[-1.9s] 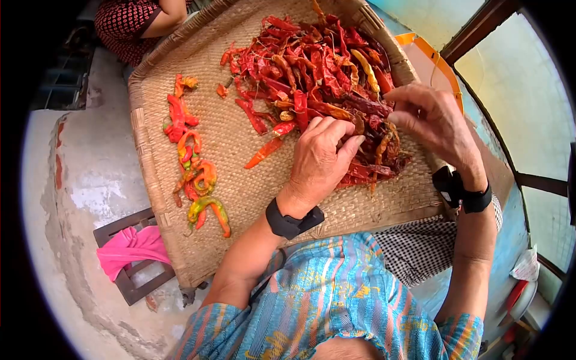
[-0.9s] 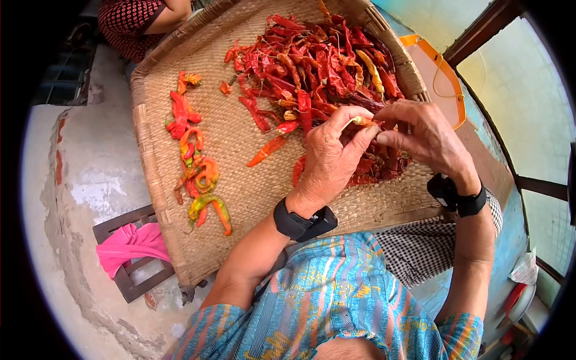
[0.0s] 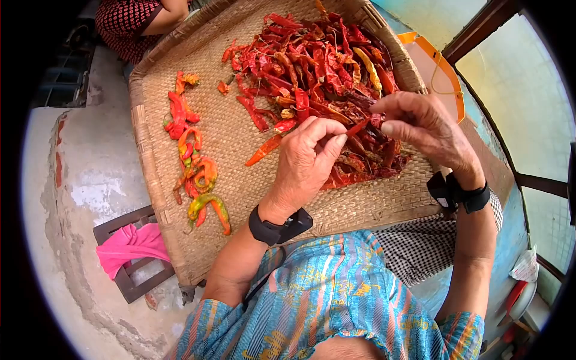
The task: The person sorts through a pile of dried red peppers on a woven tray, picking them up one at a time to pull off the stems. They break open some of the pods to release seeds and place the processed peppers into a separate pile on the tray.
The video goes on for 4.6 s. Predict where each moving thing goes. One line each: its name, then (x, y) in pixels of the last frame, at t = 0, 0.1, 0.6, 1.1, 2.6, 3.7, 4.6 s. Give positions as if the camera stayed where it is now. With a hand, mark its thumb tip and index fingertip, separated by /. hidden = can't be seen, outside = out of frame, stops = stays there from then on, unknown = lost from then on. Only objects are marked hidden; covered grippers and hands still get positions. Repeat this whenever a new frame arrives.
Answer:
flat red dried pepper: (358, 127) (359, 121) (460, 51) hidden hidden hidden hidden
small orange-red dried pepper: hidden hidden hidden hidden hidden (363, 151) (429, 83)
left hand: (343, 137)/(340, 132) (344, 130)/(344, 127) (337, 152)/(343, 141) (335, 129)/(335, 125) (351, 159)/(356, 150) (355, 157)/(354, 151) (339, 181)/(342, 172)
right hand: (379, 125)/(374, 107) (362, 152)/(360, 130) (462, 51)/(444, 47) (365, 140)/(362, 120) (444, 61)/(441, 60) (394, 104)/(390, 90) (432, 72)/(432, 54)

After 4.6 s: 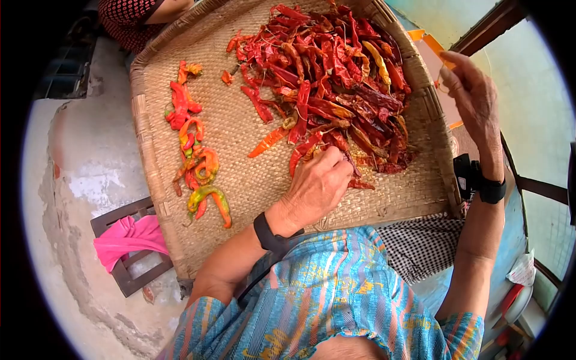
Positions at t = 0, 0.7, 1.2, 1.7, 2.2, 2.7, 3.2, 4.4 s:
curved red dried pepper: (301, 151) (423, 80) hidden hidden hidden hidden hidden hidden
long curved red dried pepper: hidden hidden (323, 141) (383, 105) hidden hidden hidden hidden
short orange dried pepper: hidden (327, 163) (327, 163) (327, 164) (327, 164) (375, 122) hidden hidden
straight red-orange dried pepper: (358, 184) (358, 184) (358, 184) (358, 184) (358, 184) (358, 184) (346, 183) hidden
left hand: (344, 175)/(347, 167) (313, 143)/(306, 128) (310, 149)/(306, 142) (334, 146)/(332, 135) (318, 157)/(317, 150) (355, 140)/(349, 131) (328, 182)/(327, 174) (342, 141)/(342, 130)
right hand: (442, 70)/(442, 53) (420, 89)/(414, 76) (410, 87)/(408, 73) (393, 105)/(394, 96) (443, 68)/(450, 46) (379, 126)/(381, 117) (418, 83)/(418, 66) (378, 126)/(372, 106)

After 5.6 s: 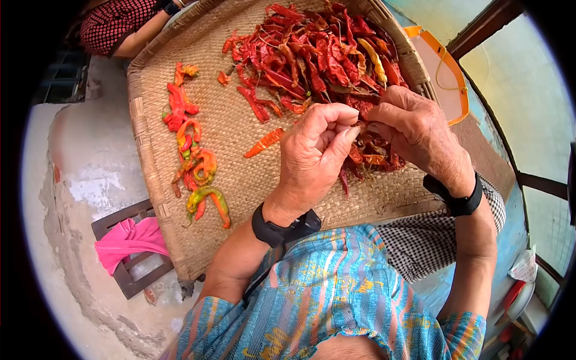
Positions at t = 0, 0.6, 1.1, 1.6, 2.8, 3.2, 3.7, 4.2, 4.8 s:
broad red-brown dried pepper: hidden (359, 127) (434, 39) hidden hidden hidden hidden hidden hidden
orange-red dried pepper: hidden hidden hidden hidden (365, 139) (472, 56) hidden hidden hidden
dark maroon dried pepper: hidden hidden hidden hidden hidden (384, 117) (375, 114) (457, 37) hidden
left hand: (356, 129)/(353, 112) (351, 127)/(351, 119) (336, 142)/(327, 124) (337, 144)/(331, 132) (362, 147)/(356, 139) (354, 125)/(351, 101) (350, 121)/(350, 111) (351, 123)/(364, 106) (341, 137)/(342, 129)
right hand: (374, 127)/(372, 114) (398, 104)/(398, 84) (432, 68)/(432, 59) (385, 115)/(381, 90) (367, 144)/(352, 122) (445, 53)/(447, 45) (386, 128)/(381, 103) (454, 52)/(455, 46) (373, 135)/(362, 115)

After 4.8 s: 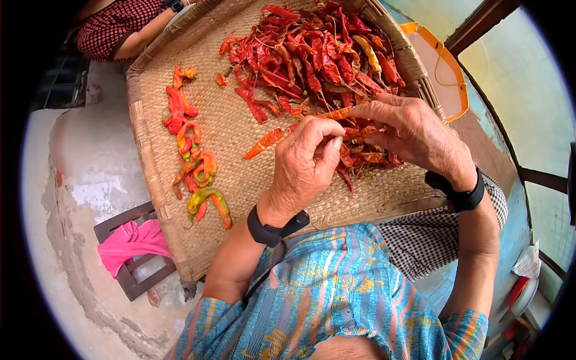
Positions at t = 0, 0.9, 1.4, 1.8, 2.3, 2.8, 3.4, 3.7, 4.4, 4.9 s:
long orange dried pepper: (337, 113) (333, 109) (429, 51) hidden hidden hidden hidden hidden hidden hidden
rust-red dried pepper: hidden hidden hidden (390, 116) (375, 105) (454, 50) hidden hidden hidden hidden
pointed bright red pepper: hidden hidden hidden hidden hidden (329, 134) (351, 126) (449, 41) hidden hidden
red-orange dried pepper: hidden (342, 155) (342, 155) (342, 155) (342, 155) (342, 155) (342, 155) (344, 155) (360, 126) (394, 88)
left hand: (338, 135)/(338, 127) (335, 116)/(329, 104) (370, 131)/(372, 106) (373, 128)/(378, 106) (362, 122)/(361, 113) (323, 137)/(328, 122) (352, 125)/(349, 116) (332, 147)/(340, 135) (356, 133)/(351, 123) (349, 138)/(345, 122)
right hand: (370, 132)/(359, 113) (374, 119)/(367, 93) (443, 51)/(439, 41) (428, 64)/(427, 47) (369, 119)/(374, 105) (462, 44)/(464, 34) (364, 140)/(361, 118) (447, 52)/(443, 45) (362, 139)/(359, 118) (407, 85)/(406, 72)

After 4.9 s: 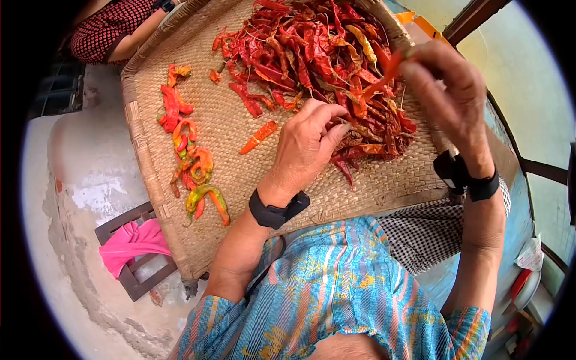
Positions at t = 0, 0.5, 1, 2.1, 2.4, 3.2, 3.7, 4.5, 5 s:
smooth tapered orange pepper: (258, 137) (258, 137) (258, 137) (258, 137) (258, 137) (258, 137) (262, 134) (391, 86) hidden
dark brown dried pepper: hidden (338, 126) (350, 125) hidden hidden hidden hidden hidden hidden
glossy red dried pepper: hidden hidden hidden hidden (356, 110) (357, 102) (459, 24) hidden hidden
mottled orange dried pepper: (369, 148) (369, 148) (369, 148) (369, 148) (369, 148) (369, 148) (369, 148) (369, 148) (362, 135)
left hand: (345, 129)/(340, 113) (331, 125)/(330, 116) (341, 127)/(339, 118) (341, 117)/(345, 110) (350, 115)/(347, 110) (360, 134)/(355, 124) (259, 136)/(258, 123) (367, 128)/(358, 106) (344, 139)/(346, 124)
right hand: (402, 71)/(400, 58) (426, 52)/(421, 36) (361, 131)/(361, 118) (445, 33)/(443, 19) (371, 112)/(357, 85) (356, 128)/(367, 118) (469, 29)/(460, 24) (410, 61)/(401, 56) (440, 45)/(447, 36)

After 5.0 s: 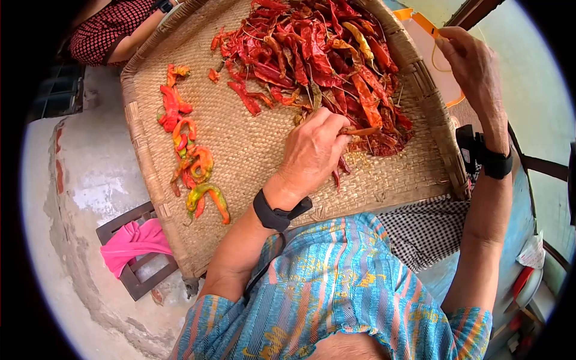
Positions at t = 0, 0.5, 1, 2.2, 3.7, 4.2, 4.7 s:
mottled orange dried pepper: (360, 131) (361, 108) (446, 40) hidden hidden hidden hidden
small yellowish dried pepper: (298, 130) (298, 130) (298, 130) hidden (303, 127) (373, 65) hidden
left hand: (343, 136)/(345, 121) (353, 121)/(347, 101) (360, 116)/(373, 105) (323, 118)/(320, 104) (299, 137)/(293, 130) (325, 122)/(327, 108) (314, 124)/(320, 116)
right hand: (438, 41)/(445, 32) (359, 117)/(360, 104) (456, 30)/(461, 20) (434, 34)/(435, 19) (371, 91)/(364, 75) (388, 69)/(384, 59) (401, 60)/(397, 48)

